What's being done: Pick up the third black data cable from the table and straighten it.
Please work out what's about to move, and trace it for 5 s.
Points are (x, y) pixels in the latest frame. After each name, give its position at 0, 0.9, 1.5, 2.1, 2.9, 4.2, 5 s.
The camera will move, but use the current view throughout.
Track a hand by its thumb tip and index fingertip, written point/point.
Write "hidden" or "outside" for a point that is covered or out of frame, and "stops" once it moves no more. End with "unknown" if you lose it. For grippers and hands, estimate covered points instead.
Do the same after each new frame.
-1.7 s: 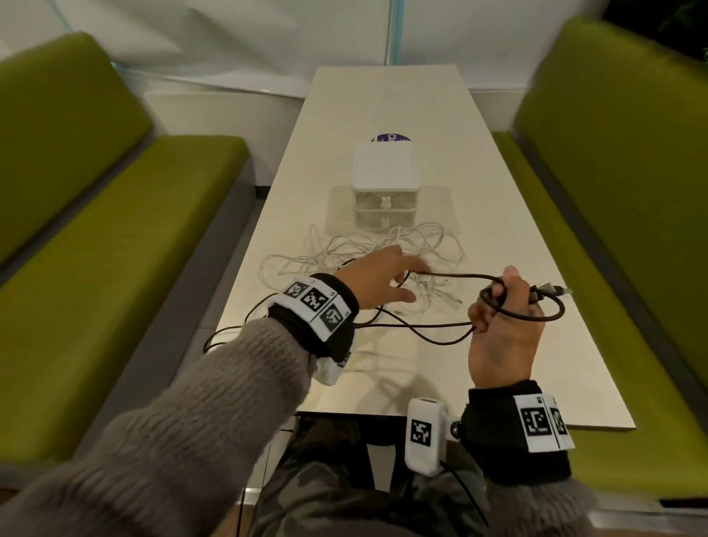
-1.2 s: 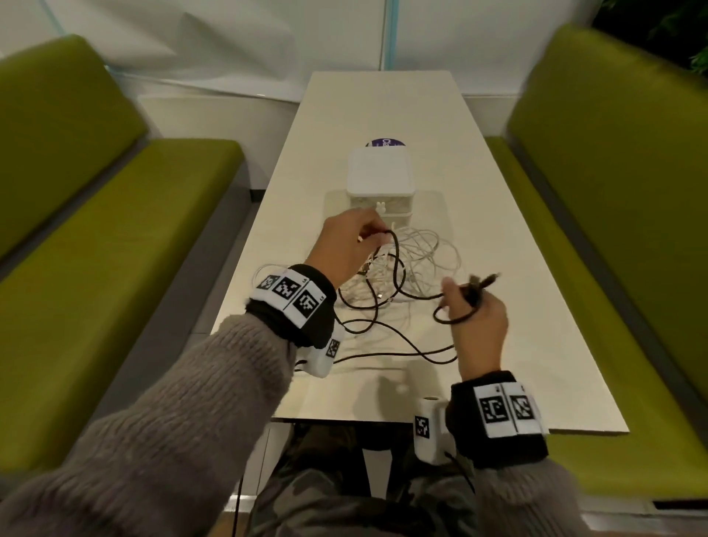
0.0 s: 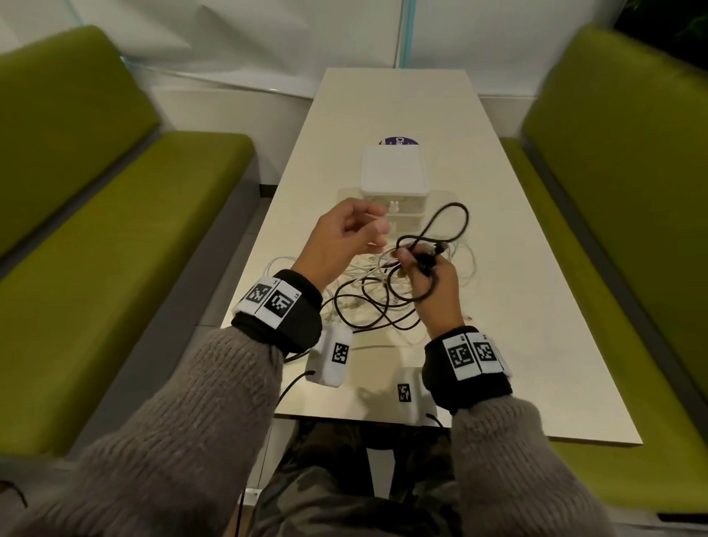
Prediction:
bunch of black data cables: (407, 321) (471, 317) (474, 325) (478, 336) (453, 351) (510, 333) (448, 363)
black data cable: (426, 233) (427, 271) (440, 285) (435, 295) (409, 243) (440, 287) (402, 318)
left hand: (381, 227)/(381, 218) (352, 283)/(351, 279) (417, 290)/(420, 285) (352, 257)/(362, 256) (387, 262)/(380, 269) (372, 294)/(373, 294) (355, 302)/(361, 305)
right hand: (401, 253)/(398, 254) (511, 250)/(493, 256) (514, 257)/(493, 263) (523, 266)/(499, 277) (454, 271)/(444, 274) (580, 261)/(562, 269) (464, 284)/(451, 290)

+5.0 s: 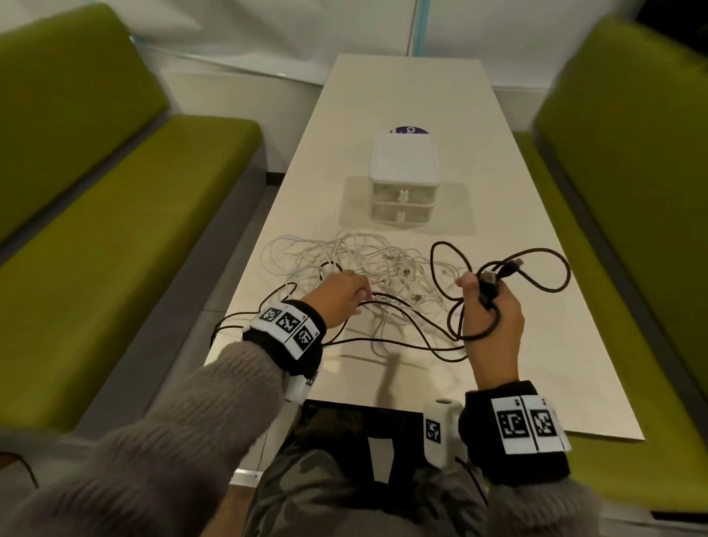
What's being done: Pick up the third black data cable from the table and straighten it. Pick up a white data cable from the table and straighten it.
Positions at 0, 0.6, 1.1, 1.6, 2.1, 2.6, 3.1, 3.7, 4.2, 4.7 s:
bunch of black data cables: (454, 352) (463, 354) (431, 344) (408, 338) (420, 328) (467, 328) (454, 361) (408, 376) (412, 383) (406, 380)
black data cable: (409, 307) (421, 329) (410, 260) (399, 284) (398, 287) (405, 263) (329, 334) (361, 322) (326, 327) (362, 291)
left hand: (362, 290)/(368, 293) (375, 296)/(379, 291) (397, 266)/(390, 264) (394, 289)/(397, 275) (374, 285)/(378, 261) (363, 266)/(361, 277) (183, 272)/(168, 276) (337, 313)/(349, 309) (157, 289)/(109, 286) (334, 296)/(330, 319)
right hand: (474, 274)/(460, 280) (478, 275)/(467, 284) (428, 265)/(426, 273) (402, 259)/(412, 284) (439, 250)/(425, 264) (502, 252)/(480, 264) (468, 280)/(453, 310) (402, 293)/(389, 313) (406, 310)/(390, 318) (398, 306)/(397, 301)

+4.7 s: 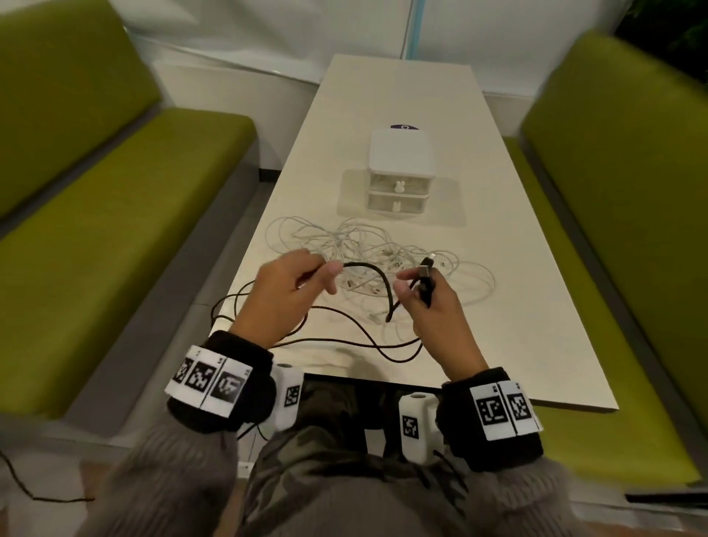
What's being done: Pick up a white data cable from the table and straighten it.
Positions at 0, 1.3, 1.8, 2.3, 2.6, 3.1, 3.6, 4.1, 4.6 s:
bunch of black data cables: (404, 349) (384, 320) (396, 320) (406, 322) (402, 323) (398, 296) (404, 294) (427, 297) (415, 289)
black data cable: (365, 265) (362, 311) (357, 320) (356, 309) hidden hidden hidden hidden hidden
left hand: (341, 265)/(335, 289) (341, 324)/(340, 326) (327, 328)/(327, 333) (315, 308)/(308, 318) (394, 356)/(394, 281) (393, 299)/(382, 311) (406, 303)/(410, 298) (411, 307)/(404, 317) (421, 290)/(420, 289)
right hand: (397, 281)/(396, 277) (449, 263)/(410, 266) (474, 272)/(443, 276) (493, 262)/(463, 285) (444, 253)/(461, 287) (498, 246)/(442, 262) (431, 254)/(416, 260) (472, 247)/(447, 255) (428, 256)/(410, 247)

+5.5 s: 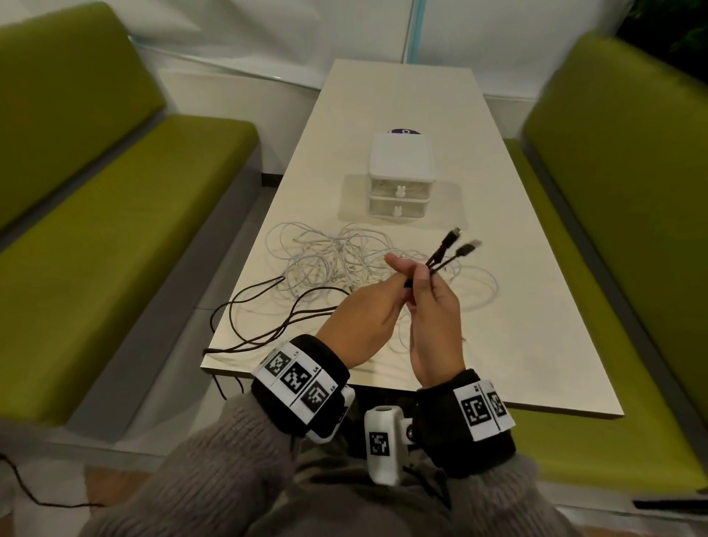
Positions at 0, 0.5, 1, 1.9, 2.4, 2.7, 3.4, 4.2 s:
bunch of black data cables: (418, 279) (417, 304) (368, 266) (435, 309) (432, 306) (432, 308) (423, 318) (444, 314)
white data cable: hidden hidden hidden (362, 265) (382, 218) (356, 180) (450, 266) (402, 292)
left hand: (408, 289)/(415, 283) (353, 324)/(333, 334) (177, 242)/(180, 248) (340, 279)/(352, 279) (355, 193)/(359, 189) (361, 177)/(359, 185) (446, 273)/(449, 260) (326, 266)/(324, 276)
right hand: (423, 266)/(397, 264) (534, 252)/(518, 254) (589, 257)/(579, 260) (541, 275)/(526, 280) (531, 270)/(511, 276) (525, 272)/(505, 278) (461, 265)/(443, 265) (556, 271)/(543, 279)

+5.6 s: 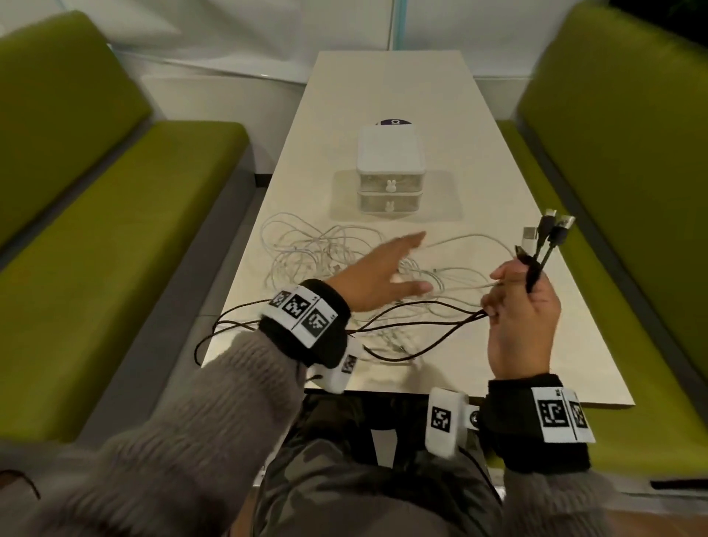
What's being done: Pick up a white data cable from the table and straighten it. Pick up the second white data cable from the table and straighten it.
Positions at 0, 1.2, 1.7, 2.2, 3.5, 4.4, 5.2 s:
bunch of black data cables: (448, 321) (436, 319) (431, 336) (432, 332) (426, 357) (433, 342) (448, 315)
white data cable: (465, 237) (460, 220) (425, 255) (318, 325) (391, 384) (393, 361) (408, 335)
white data cable: hidden hidden hidden hidden (375, 339) (377, 218) (455, 275)
left hand: (430, 283)/(428, 243) (438, 230)/(435, 241) (350, 305)/(339, 323) (125, 317)/(99, 313) (372, 327)/(378, 325) (367, 219)/(366, 220) (385, 269)/(389, 273)
right hand: (519, 259)/(500, 272) (496, 243)/(490, 271) (513, 259)/(492, 285) (543, 269)/(513, 270) (486, 281)/(481, 283) (489, 268)/(468, 269) (566, 260)/(550, 270)

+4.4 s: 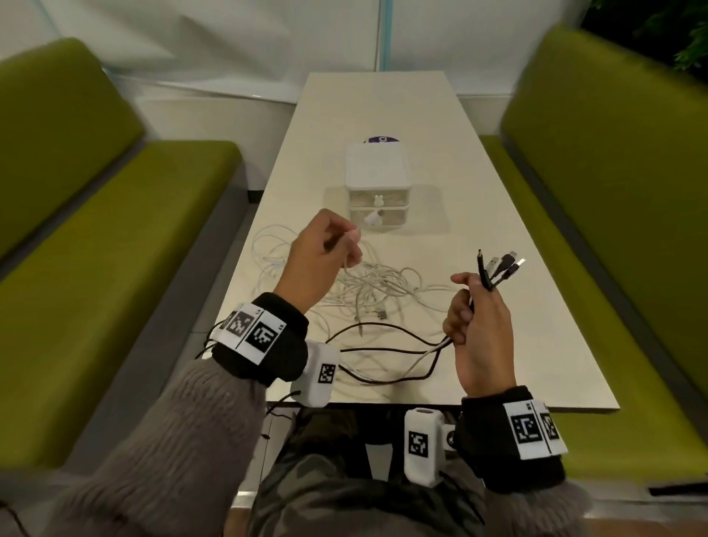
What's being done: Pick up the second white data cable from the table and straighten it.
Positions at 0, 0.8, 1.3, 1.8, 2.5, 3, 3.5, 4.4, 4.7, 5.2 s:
bunch of black data cables: (420, 351) (434, 324) (445, 332) (453, 340) (407, 348) (417, 319) (430, 342) (410, 330) (419, 313) (417, 316)
white data cable: (382, 371) (396, 345) (391, 332) (387, 345) (390, 368) (390, 334) (403, 338) (393, 335) (386, 327) (389, 326)
white data cable: (363, 233) (440, 285) (454, 257) (432, 296) (424, 266) (445, 242) (440, 206) (430, 260) (447, 244) (440, 253)
left hand: (353, 233)/(352, 234) (373, 281)/(378, 285) (413, 218)/(412, 224) (363, 243)/(364, 247) (417, 260)/(414, 270) (389, 257)/(392, 266) (381, 223)/(381, 244) (405, 279)/(408, 288) (392, 259)/(394, 266) (366, 236)/(370, 255)
right hand: (471, 278)/(451, 279) (543, 269)/(527, 278) (579, 286)/(558, 295) (590, 279)/(566, 292) (431, 261)/(416, 271) (502, 229)/(494, 254) (503, 258)/(483, 269) (454, 241)/(458, 232) (505, 225)/(510, 223) (509, 225)/(503, 240)

